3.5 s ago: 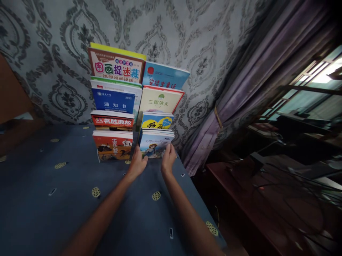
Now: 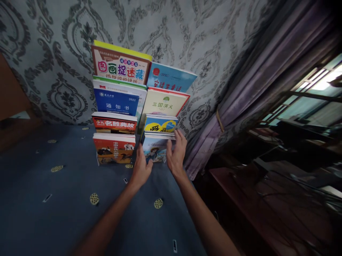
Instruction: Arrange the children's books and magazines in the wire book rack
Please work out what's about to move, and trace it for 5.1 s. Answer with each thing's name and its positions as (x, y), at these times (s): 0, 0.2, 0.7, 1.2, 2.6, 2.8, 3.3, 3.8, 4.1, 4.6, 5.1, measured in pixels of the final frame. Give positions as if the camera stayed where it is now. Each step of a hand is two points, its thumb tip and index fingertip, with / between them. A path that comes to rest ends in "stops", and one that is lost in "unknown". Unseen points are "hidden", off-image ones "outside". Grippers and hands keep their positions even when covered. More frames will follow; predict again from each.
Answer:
left hand: (150, 159)/(142, 142) (150, 160)/(142, 144) (150, 164)/(141, 148) (146, 191)/(149, 174) (144, 164)/(140, 149) (145, 164)/(139, 150) (147, 166)/(139, 150) (148, 164)/(137, 150) (148, 164)/(138, 150) (150, 157)/(142, 140) (151, 151)/(144, 133)
right hand: (168, 139)/(169, 130) (155, 141)/(152, 131) (151, 141)/(148, 132) (144, 139)/(145, 132) (163, 157)/(160, 149) (162, 158)/(160, 151) (162, 158)/(159, 154) (162, 158)/(160, 154) (162, 158)/(160, 153) (174, 140)/(168, 140) (173, 136)/(167, 136)

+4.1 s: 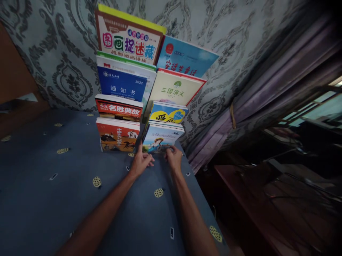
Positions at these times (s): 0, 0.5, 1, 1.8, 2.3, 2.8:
left hand: (151, 154)/(143, 140) (154, 148)/(147, 129) (156, 141)/(150, 122) (155, 148)/(146, 128) (138, 177)/(140, 158) (138, 179)/(140, 160)
right hand: (167, 149)/(165, 145) (182, 131)/(175, 131) (181, 127)/(174, 127) (182, 127)/(182, 120) (155, 126)/(155, 120) (154, 127)/(155, 122)

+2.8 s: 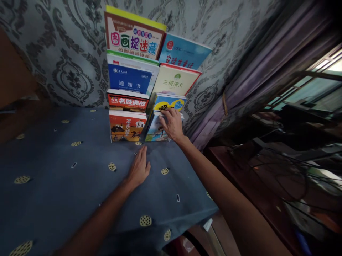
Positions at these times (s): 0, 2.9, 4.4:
right hand: (159, 116)/(159, 112) (190, 98)/(188, 90) unknown

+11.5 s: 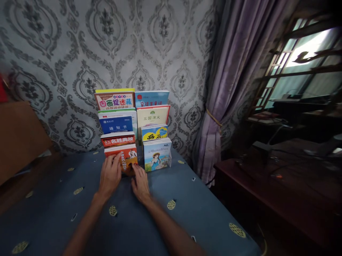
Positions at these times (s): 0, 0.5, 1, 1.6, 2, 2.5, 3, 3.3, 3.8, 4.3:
left hand: (119, 162)/(122, 153) (123, 129)/(123, 119) (114, 120)/(117, 115) (108, 119)/(113, 117) (102, 119)/(107, 118) (101, 124)/(104, 124) (98, 136)/(103, 132) (101, 143)/(106, 135) (106, 141)/(106, 138) (106, 141)/(107, 138)

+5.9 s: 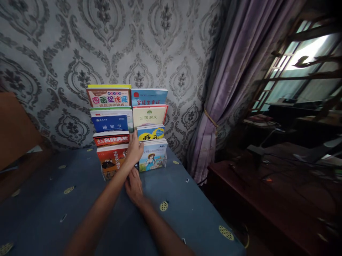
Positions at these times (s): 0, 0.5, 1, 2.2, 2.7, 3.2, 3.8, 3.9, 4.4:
thin gray-white sheet: hidden hidden hidden (146, 126) (150, 127) (150, 127) (149, 115) (147, 110) (146, 118)
left hand: (141, 142)/(138, 127) (145, 146)/(138, 131) (145, 145)/(138, 132) (144, 144)/(139, 133) (144, 143)/(139, 134) (144, 142)/(139, 133) (144, 141)/(139, 132) (145, 142)/(138, 133) (115, 168)/(124, 163)
right hand: (128, 180)/(123, 167) (126, 177)/(124, 167) (154, 142)/(149, 138) (147, 125)/(144, 126) (149, 127)/(151, 129) (148, 126)/(150, 128) (150, 105)/(156, 107) (152, 94)/(159, 99) (154, 101)/(163, 110)

